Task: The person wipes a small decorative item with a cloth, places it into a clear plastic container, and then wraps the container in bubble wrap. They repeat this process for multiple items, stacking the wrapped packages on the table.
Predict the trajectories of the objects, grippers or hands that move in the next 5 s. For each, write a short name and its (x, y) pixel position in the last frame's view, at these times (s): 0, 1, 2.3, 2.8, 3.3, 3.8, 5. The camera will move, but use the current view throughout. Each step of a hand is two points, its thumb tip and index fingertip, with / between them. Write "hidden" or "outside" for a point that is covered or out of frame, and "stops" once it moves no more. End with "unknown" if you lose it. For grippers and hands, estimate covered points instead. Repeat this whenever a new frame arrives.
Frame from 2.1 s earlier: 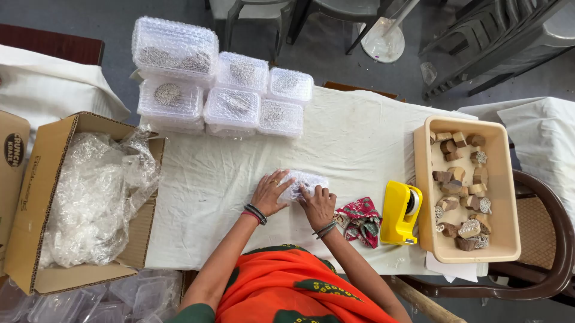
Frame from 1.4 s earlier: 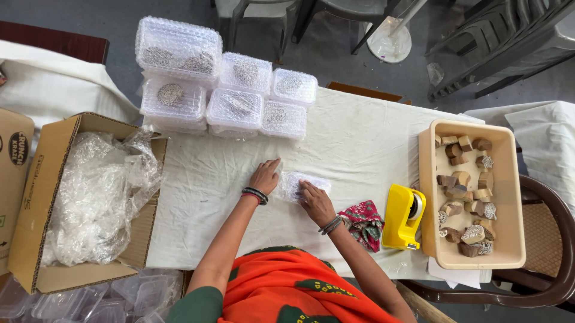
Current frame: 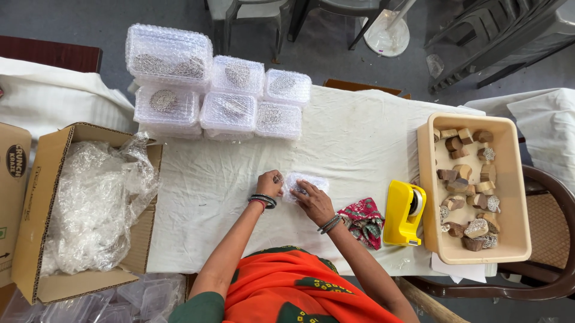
left hand: (283, 181)/(283, 180) (301, 214)/(293, 197) (286, 193)/(289, 192) (287, 192)/(287, 190) (289, 191)/(277, 169) (292, 192)/(288, 171) (295, 193)/(295, 182)
right hand: (299, 202)/(290, 189) (300, 204)/(291, 188) (298, 202)/(291, 187) (300, 202)/(292, 189) (299, 200)/(294, 189) (299, 201)/(293, 189) (308, 197)/(312, 182)

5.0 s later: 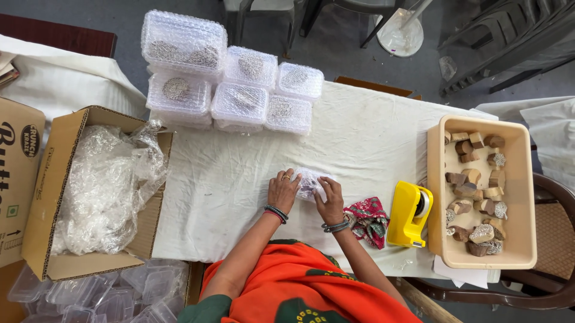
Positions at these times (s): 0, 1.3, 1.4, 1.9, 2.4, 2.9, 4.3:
left hand: (300, 187)/(301, 176) (291, 191)/(291, 171) (290, 190)/(291, 171) (290, 189)/(289, 171) (293, 190)/(293, 170) (292, 190)/(293, 176) (294, 194)/(295, 183)
right hand: (314, 191)/(319, 177) (398, 219)/(401, 217) (414, 225)/(416, 224) (414, 226)/(414, 226) (411, 250)/(410, 254) (408, 246)/(410, 248) (296, 177)/(299, 168)

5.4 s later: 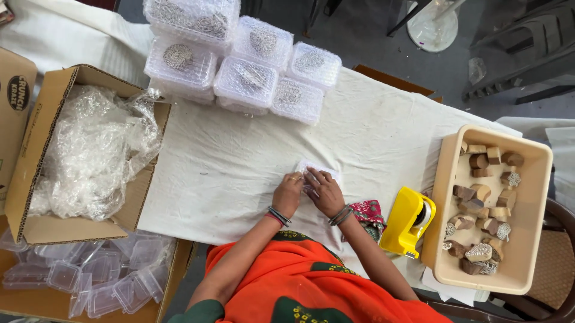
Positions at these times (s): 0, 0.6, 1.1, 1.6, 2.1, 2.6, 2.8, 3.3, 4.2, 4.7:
left hand: (300, 187)/(301, 180) (299, 182)/(299, 178) (305, 181)/(296, 173) (310, 195)/(303, 182) (309, 199)/(305, 174) (312, 202)/(310, 176) (310, 201)/(310, 176) (306, 199)/(307, 177) (300, 195)/(306, 177) (305, 204)/(306, 178)
right hand: (307, 192)/(305, 173) (308, 194)/(307, 175) (309, 195)/(309, 175) (311, 196)/(306, 178) (322, 187)/(315, 169) (315, 181)/(317, 162) (339, 181)/(345, 170) (416, 245)/(414, 243) (410, 255)/(406, 260) (402, 260)/(397, 264)

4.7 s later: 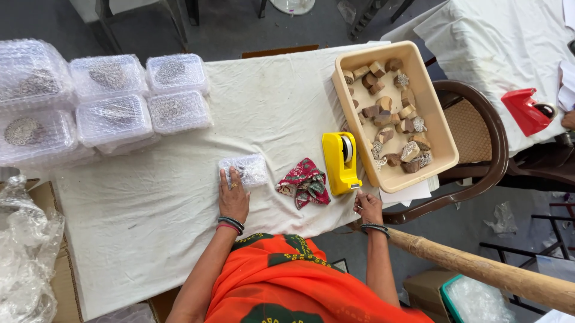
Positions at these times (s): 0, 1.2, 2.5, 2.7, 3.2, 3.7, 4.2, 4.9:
left hand: (249, 193)/(235, 170) (261, 190)/(255, 177) (231, 172)/(220, 163) (226, 176)/(221, 167) (213, 178)/(205, 171) (222, 175)/(211, 161) (201, 176)/(208, 168) (204, 168)/(213, 170)
right hand: (359, 190)/(358, 196) (229, 181)/(232, 176) (257, 164)/(266, 150) (258, 173)/(266, 156) (262, 174)/(267, 163) (253, 170)/(257, 157) (253, 172)/(252, 157) (256, 164)/(248, 160)

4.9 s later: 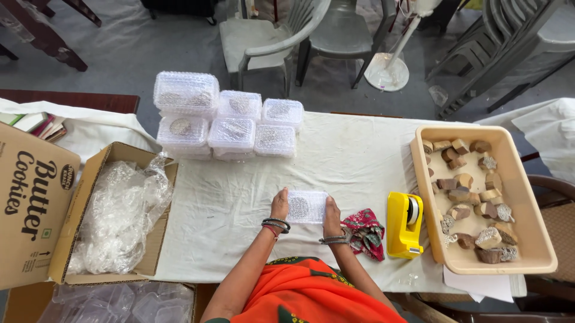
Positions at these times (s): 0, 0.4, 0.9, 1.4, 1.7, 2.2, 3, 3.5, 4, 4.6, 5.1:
small bubble-wrapped plastic container: (306, 206) (309, 205) (298, 203) (295, 141) (275, 101) (287, 93) (286, 109) stops
left hand: (285, 187)/(290, 192) (281, 186)/(293, 179) (280, 190)/(281, 183) (248, 192)/(254, 191) (249, 202)/(257, 204) (246, 212)/(254, 216) (243, 214)/(251, 219) (242, 215)/(251, 219) (245, 213)/(252, 218) (237, 205)/(243, 209) (225, 212)/(231, 218)
right hand: (331, 197)/(323, 193) (334, 197)/(324, 193) (316, 204)/(316, 196) (315, 144)/(316, 139) (291, 104)/(294, 101) (306, 93)/(306, 91) (301, 107)/(307, 106) (294, 124)/(305, 93) (295, 127)/(311, 93) (333, 218)/(338, 227) (464, 227)/(466, 224)

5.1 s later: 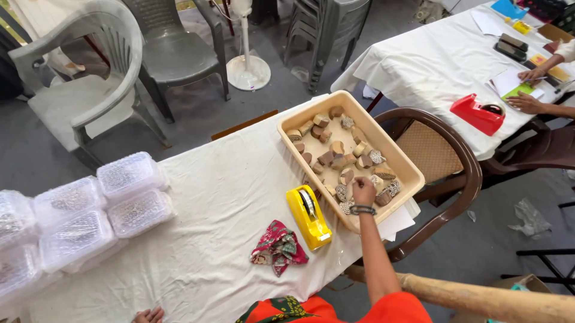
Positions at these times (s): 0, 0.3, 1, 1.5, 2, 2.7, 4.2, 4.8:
red floral cloth: (279, 248) (279, 248) (279, 248) (283, 243) (211, 289) (210, 270) (202, 288) (213, 297)
oval carved wooden block: (347, 177) (349, 176) (266, 230) (212, 282) (201, 277) (189, 288) (190, 293) (188, 280)
left hand: (139, 306)/(153, 306) (148, 304)/(139, 307) (249, 246)/(253, 232) (200, 265)/(218, 251) (191, 264)/(210, 256) (187, 262)/(203, 255) (181, 270)/(208, 277) (174, 265)/(192, 256)
right hand: (355, 181)/(355, 178) (348, 171)/(356, 167) (265, 238)/(274, 218) (271, 254)/(274, 239) (208, 306)/(200, 298) (203, 281)/(206, 265) (206, 298)/(189, 294) (216, 305)/(191, 310)

